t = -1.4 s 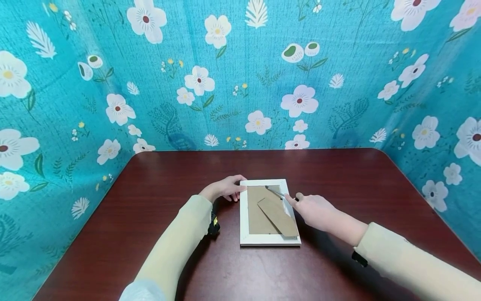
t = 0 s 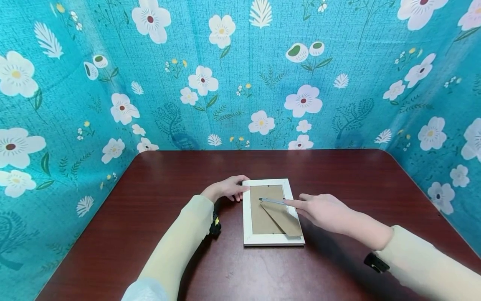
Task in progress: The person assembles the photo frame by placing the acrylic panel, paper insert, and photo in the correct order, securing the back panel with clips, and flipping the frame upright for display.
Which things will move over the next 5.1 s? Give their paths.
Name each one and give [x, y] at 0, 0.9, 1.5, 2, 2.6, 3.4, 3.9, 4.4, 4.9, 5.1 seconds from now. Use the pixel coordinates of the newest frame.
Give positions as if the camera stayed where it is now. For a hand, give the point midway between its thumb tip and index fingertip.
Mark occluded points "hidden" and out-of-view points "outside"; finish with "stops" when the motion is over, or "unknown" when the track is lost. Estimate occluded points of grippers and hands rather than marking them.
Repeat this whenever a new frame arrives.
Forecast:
black and yellow screwdriver: [299, 205] [288, 209] [287, 209] [286, 210] [289, 212] [291, 213] [288, 212] [287, 216] [288, 214] [289, 212]
right hand: [294, 208] [284, 212] [287, 211] [286, 214] stops

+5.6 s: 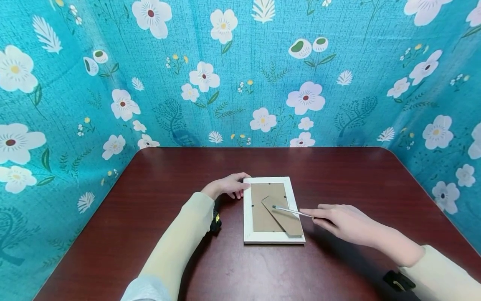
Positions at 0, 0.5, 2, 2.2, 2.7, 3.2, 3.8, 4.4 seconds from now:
black and yellow screwdriver: [314, 217] [320, 231] [317, 231] stops
right hand: [312, 218] [319, 235] [314, 234] stops

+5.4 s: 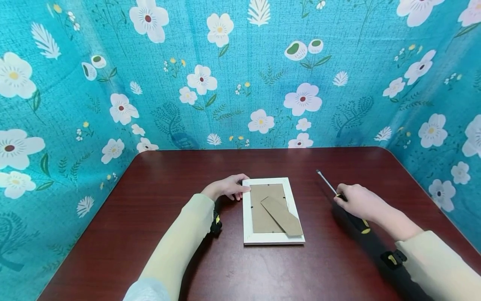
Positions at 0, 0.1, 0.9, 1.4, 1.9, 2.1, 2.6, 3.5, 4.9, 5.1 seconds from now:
black and yellow screwdriver: [339, 196] [341, 197] [348, 200] [350, 201] [350, 200] [349, 200] [353, 203] stops
left hand: [255, 186] [255, 186] [255, 186] [254, 186] [254, 186] [255, 186] [254, 186] [243, 198] [250, 202] [251, 200]
right hand: [340, 201] [342, 200] [349, 202] [350, 205] [350, 205] [351, 203] [333, 188] [298, 190] [292, 193] [292, 193]

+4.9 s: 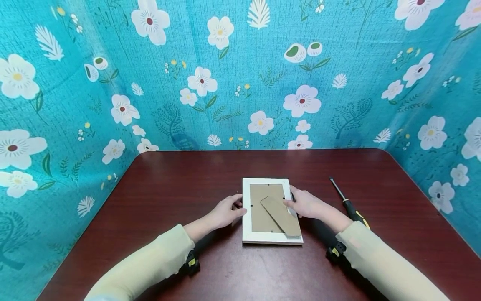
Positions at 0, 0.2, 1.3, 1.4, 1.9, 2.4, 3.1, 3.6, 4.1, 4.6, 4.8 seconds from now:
white photo frame: [271, 210] [271, 208] [274, 204] [274, 203] [271, 203] [260, 199] [261, 196] [262, 194] [267, 193] stops
left hand: [249, 203] [250, 201] [262, 201] [262, 200] [265, 193] [266, 191] [271, 195] [266, 183] [246, 178] [250, 191] [250, 190]
right hand: [291, 194] [291, 194] [290, 195] [289, 195] [286, 180] [276, 156] [269, 154] [277, 156] [289, 154] [292, 159] [293, 159]

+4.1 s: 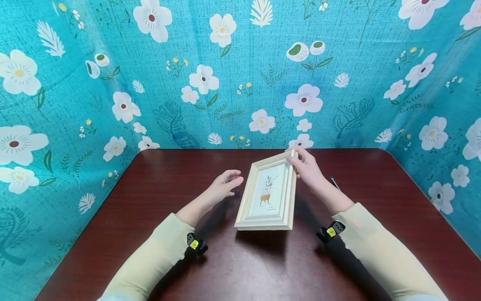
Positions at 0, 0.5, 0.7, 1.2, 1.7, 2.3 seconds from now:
white photo frame: [268, 191] [268, 193] [271, 193] [269, 193] [270, 199] [271, 204]
left hand: [247, 177] [251, 189] [251, 189] [249, 188] [250, 188] [252, 190]
right hand: [290, 153] [293, 158] [294, 158] [292, 176] [293, 181] [293, 187]

